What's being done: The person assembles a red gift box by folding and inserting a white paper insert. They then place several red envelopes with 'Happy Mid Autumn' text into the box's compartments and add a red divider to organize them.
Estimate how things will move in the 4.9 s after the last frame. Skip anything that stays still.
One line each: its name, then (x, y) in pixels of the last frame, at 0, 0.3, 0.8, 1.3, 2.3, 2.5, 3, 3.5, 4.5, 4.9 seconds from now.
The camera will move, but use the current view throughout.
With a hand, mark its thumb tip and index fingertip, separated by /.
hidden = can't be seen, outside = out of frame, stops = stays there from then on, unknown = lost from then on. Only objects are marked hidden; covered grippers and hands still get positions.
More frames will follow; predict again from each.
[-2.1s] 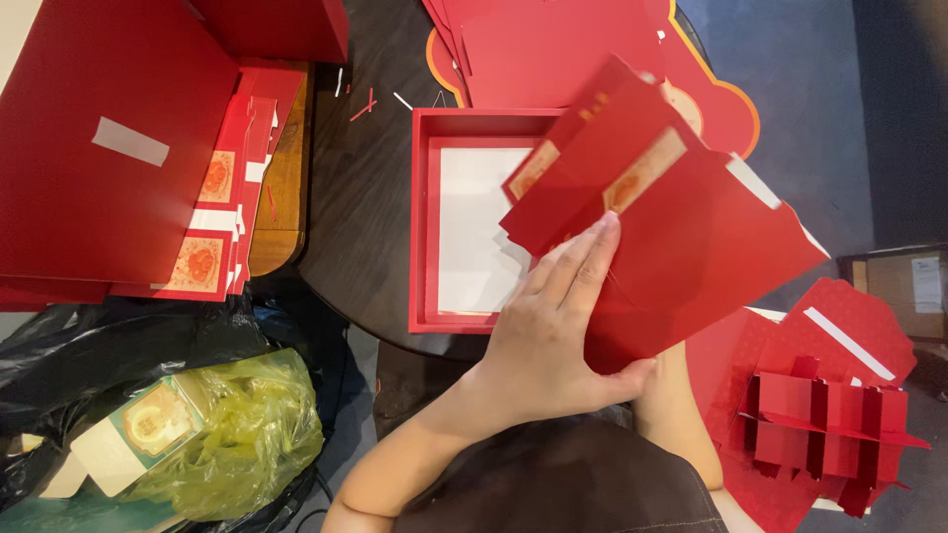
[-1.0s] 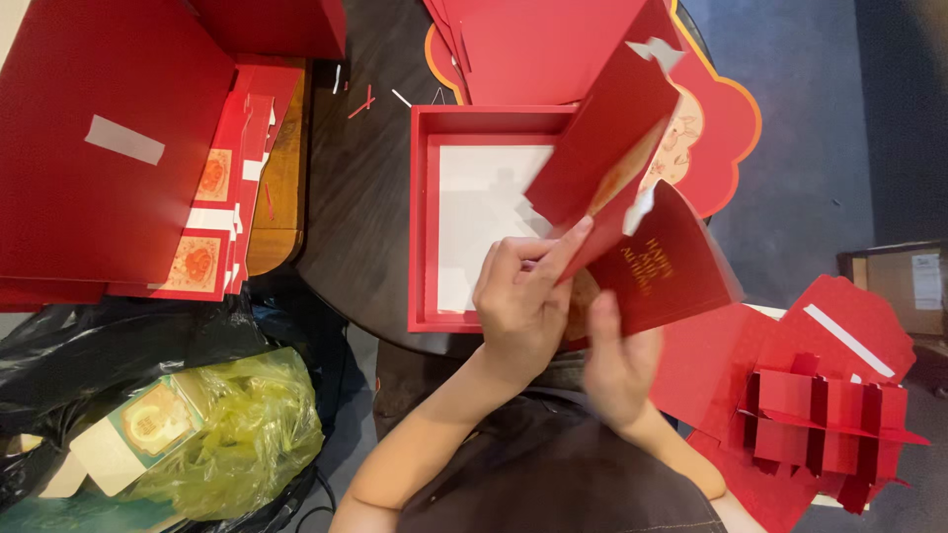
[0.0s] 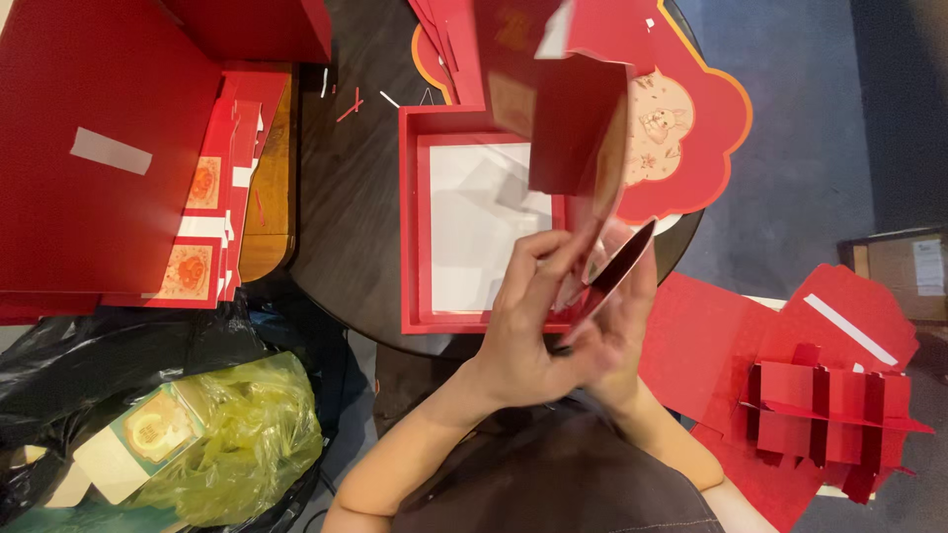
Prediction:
red printed folding cardboard insert: (578, 155) (648, 186) (552, 207) (545, 200) (428, 174) (474, 168) (507, 221) (512, 200) (545, 221) (541, 234)
left hand: (616, 355)/(586, 237) (577, 290)/(593, 264) (568, 280)/(570, 245) (588, 266)/(537, 181) (706, 78)/(614, 122) (702, 137)/(715, 62) (579, 265)/(533, 186) (545, 272)/(532, 251) (515, 242)/(527, 236) (349, 174)/(349, 158)
right hand: (565, 316)/(639, 239) (571, 298)/(647, 213) (547, 313)/(563, 238) (548, 289)/(540, 305) (568, 237)/(573, 240) (620, 185)/(603, 152) (618, 201)/(574, 177) (729, 184)/(658, 165) (575, 256)/(578, 245) (595, 279)/(601, 270)

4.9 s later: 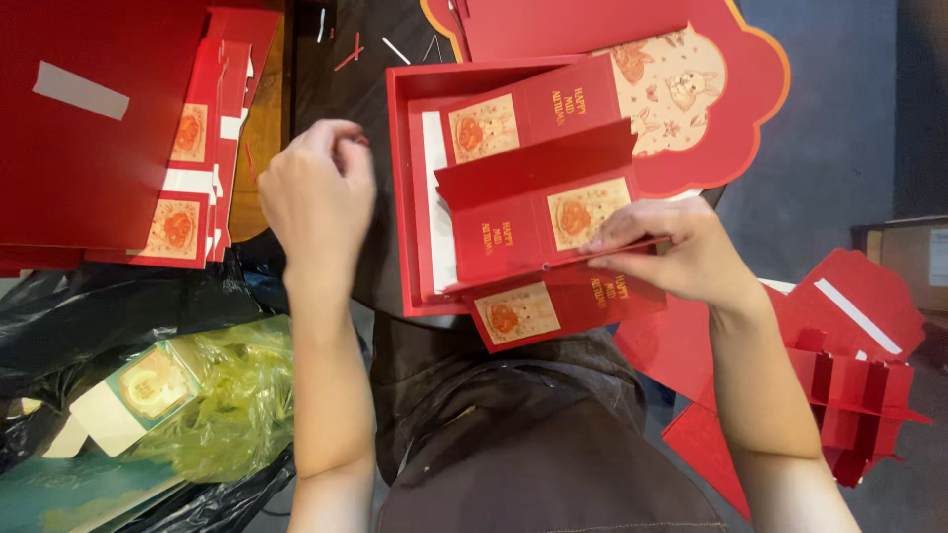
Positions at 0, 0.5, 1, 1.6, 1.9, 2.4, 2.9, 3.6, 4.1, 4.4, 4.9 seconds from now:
red printed folding cardboard insert: (548, 207) (538, 215) (531, 211) (526, 217) (528, 218) (523, 220) (522, 219) (524, 221) (524, 223) (526, 231) (539, 270)
left hand: (343, 133)/(343, 116) (518, 174)/(516, 150) (524, 173)/(521, 161) (517, 167)/(512, 162) (519, 170)/(513, 163) (512, 170)/(513, 164) (511, 175)/(510, 168) (508, 183)/(513, 173) (502, 192)/(495, 185) (499, 200)/(497, 185) (492, 218)/(504, 199)
right hand: (603, 258)/(610, 250) (579, 268)/(584, 245) (568, 243)/(580, 214) (558, 253)/(572, 220) (557, 254)/(575, 221) (553, 253)/(572, 225) (550, 253)/(571, 224) (556, 254)/(568, 228) (556, 252)/(578, 231) (553, 250)/(573, 228) (555, 197)/(544, 182)

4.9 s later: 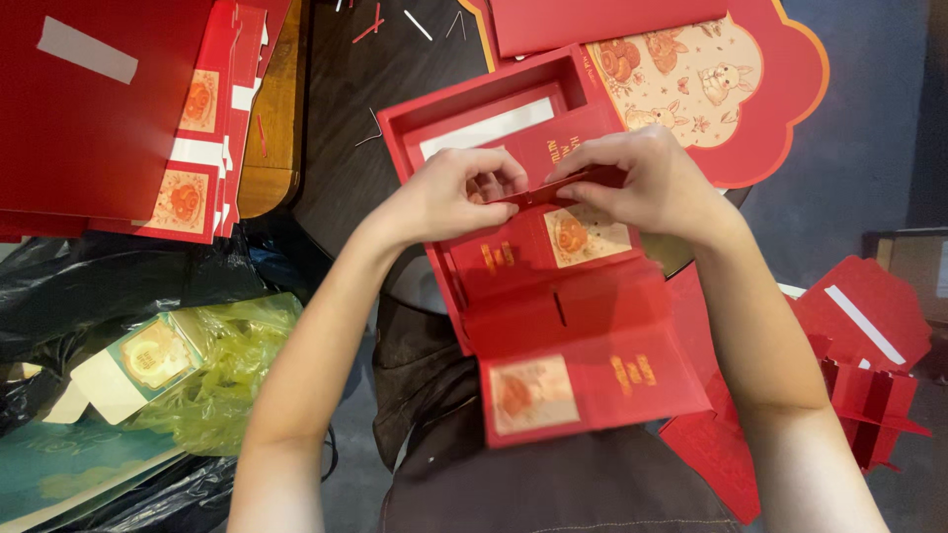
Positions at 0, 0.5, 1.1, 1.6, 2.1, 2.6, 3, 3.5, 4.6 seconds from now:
red printed folding cardboard insert: (551, 266) (553, 275) (547, 272) (532, 268) (533, 271) (533, 273) (531, 276) (524, 277) (520, 284)
left hand: (506, 213)/(518, 194) (495, 214)/(512, 198) (508, 208)/(500, 183) (511, 185)/(514, 159) (505, 175)/(506, 170) (496, 162)/(518, 131) (500, 186)/(499, 175) (505, 196)/(499, 187) (513, 197)/(504, 191)
right hand: (571, 195)/(561, 179) (567, 195)/(558, 177) (555, 183)/(547, 167) (554, 174)/(546, 149) (548, 179)/(543, 155) (547, 189)/(537, 172) (531, 190)/(531, 174) (534, 194)/(540, 185) (525, 197)/(533, 194)

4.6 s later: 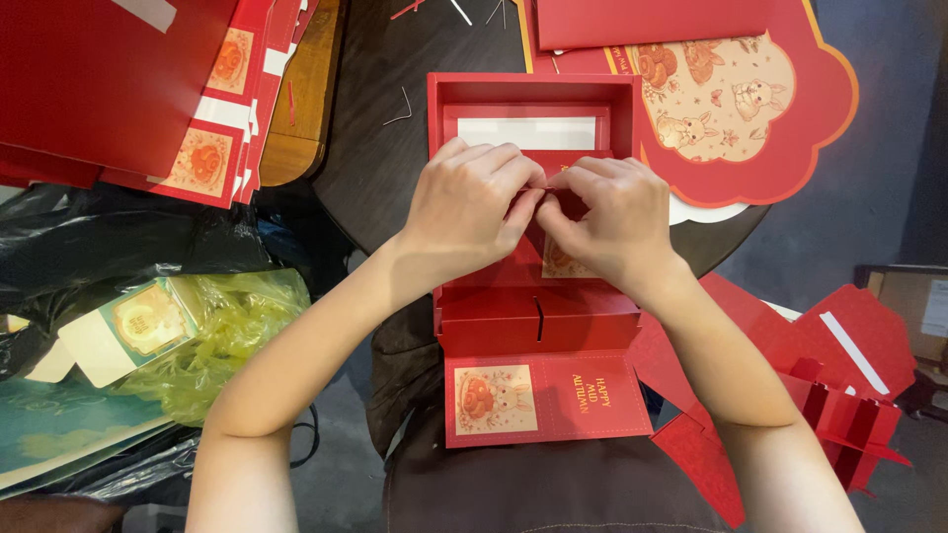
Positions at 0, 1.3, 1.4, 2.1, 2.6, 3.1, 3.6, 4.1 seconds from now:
red printed folding cardboard insert: (536, 281) (529, 285) (531, 283) (529, 287) (531, 286) (539, 277) (533, 260) (524, 262)
left hand: (538, 193)/(530, 186) (529, 195)/(523, 188) (526, 199)/(522, 193) (526, 202)/(520, 194) (524, 205)/(519, 201) (527, 214)/(529, 207) (510, 192)/(535, 170) (498, 190)/(498, 188)
right hand: (548, 194)/(557, 192) (552, 193)/(550, 184) (562, 198)/(555, 192) (554, 189)/(542, 190) (666, 89)/(670, 79) (661, 206)/(644, 192) (619, 214)/(632, 163) (576, 203)/(589, 197)

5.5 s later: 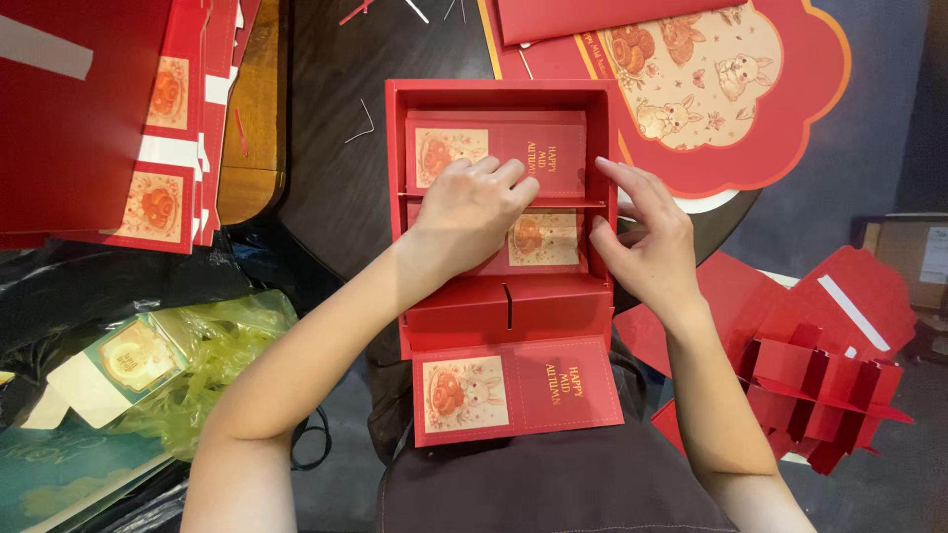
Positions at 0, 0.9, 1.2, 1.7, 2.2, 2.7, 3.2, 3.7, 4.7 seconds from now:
red printed folding cardboard insert: (507, 264) (526, 261) (498, 248) (586, 210) (514, 214) (498, 177) (509, 164) (505, 169) (477, 233)
red open gift box tray: (502, 216) (493, 212) (491, 198) (567, 169) (506, 170) (485, 161) (506, 157) (505, 156) (478, 230)
left hand: (505, 205)/(512, 199) (521, 184)/(531, 172) (413, 183)/(418, 179) (493, 155)/(506, 142) (470, 185)/(472, 145) (474, 228)/(455, 210) (469, 214)/(474, 191) (452, 228)/(458, 209) (423, 230)/(383, 183)
right hand: (601, 218)/(603, 155) (575, 214)/(569, 180) (527, 179)/(541, 177) (593, 126)/(599, 114) (601, 192)/(591, 147) (625, 239)/(644, 169) (571, 201)/(575, 187) (630, 212)/(644, 142) (483, 343)/(472, 325)

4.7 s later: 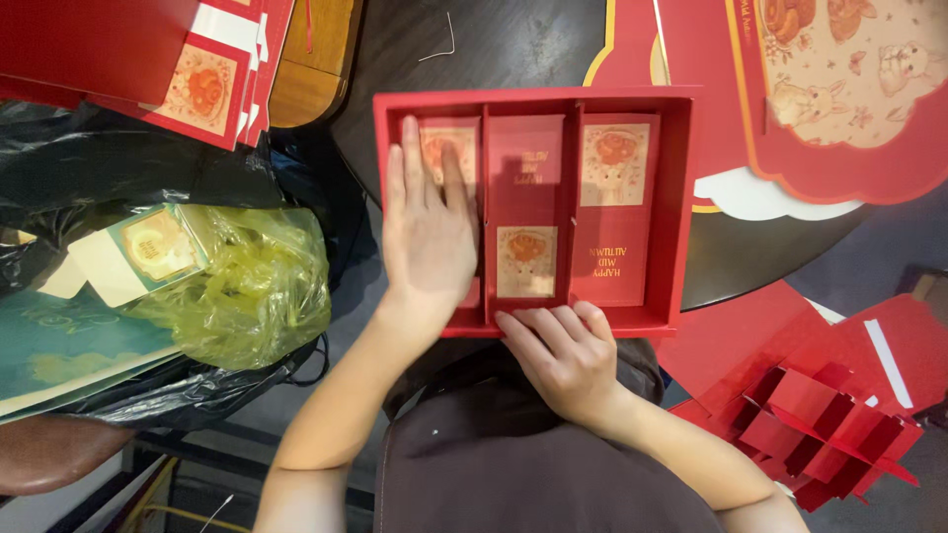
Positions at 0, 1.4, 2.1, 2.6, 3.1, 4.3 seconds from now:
red printed folding cardboard insert: (529, 215) (523, 214) (523, 211) (514, 215) (512, 205) (506, 201)
red open gift box tray: (533, 212) (526, 208) (532, 203) (519, 213) (518, 209) (514, 199)
left hand: (471, 198)/(440, 135) (489, 122)/(482, 150) (492, 145)/(477, 135) (472, 106)/(476, 86) (454, 124)/(473, 103) (454, 147)/(478, 106)
right hand: (508, 333)/(503, 312) (581, 120)/(597, 156) (610, 103)/(620, 139) (590, 133)/(600, 98) (568, 166)/(589, 105) (560, 192)/(575, 117)

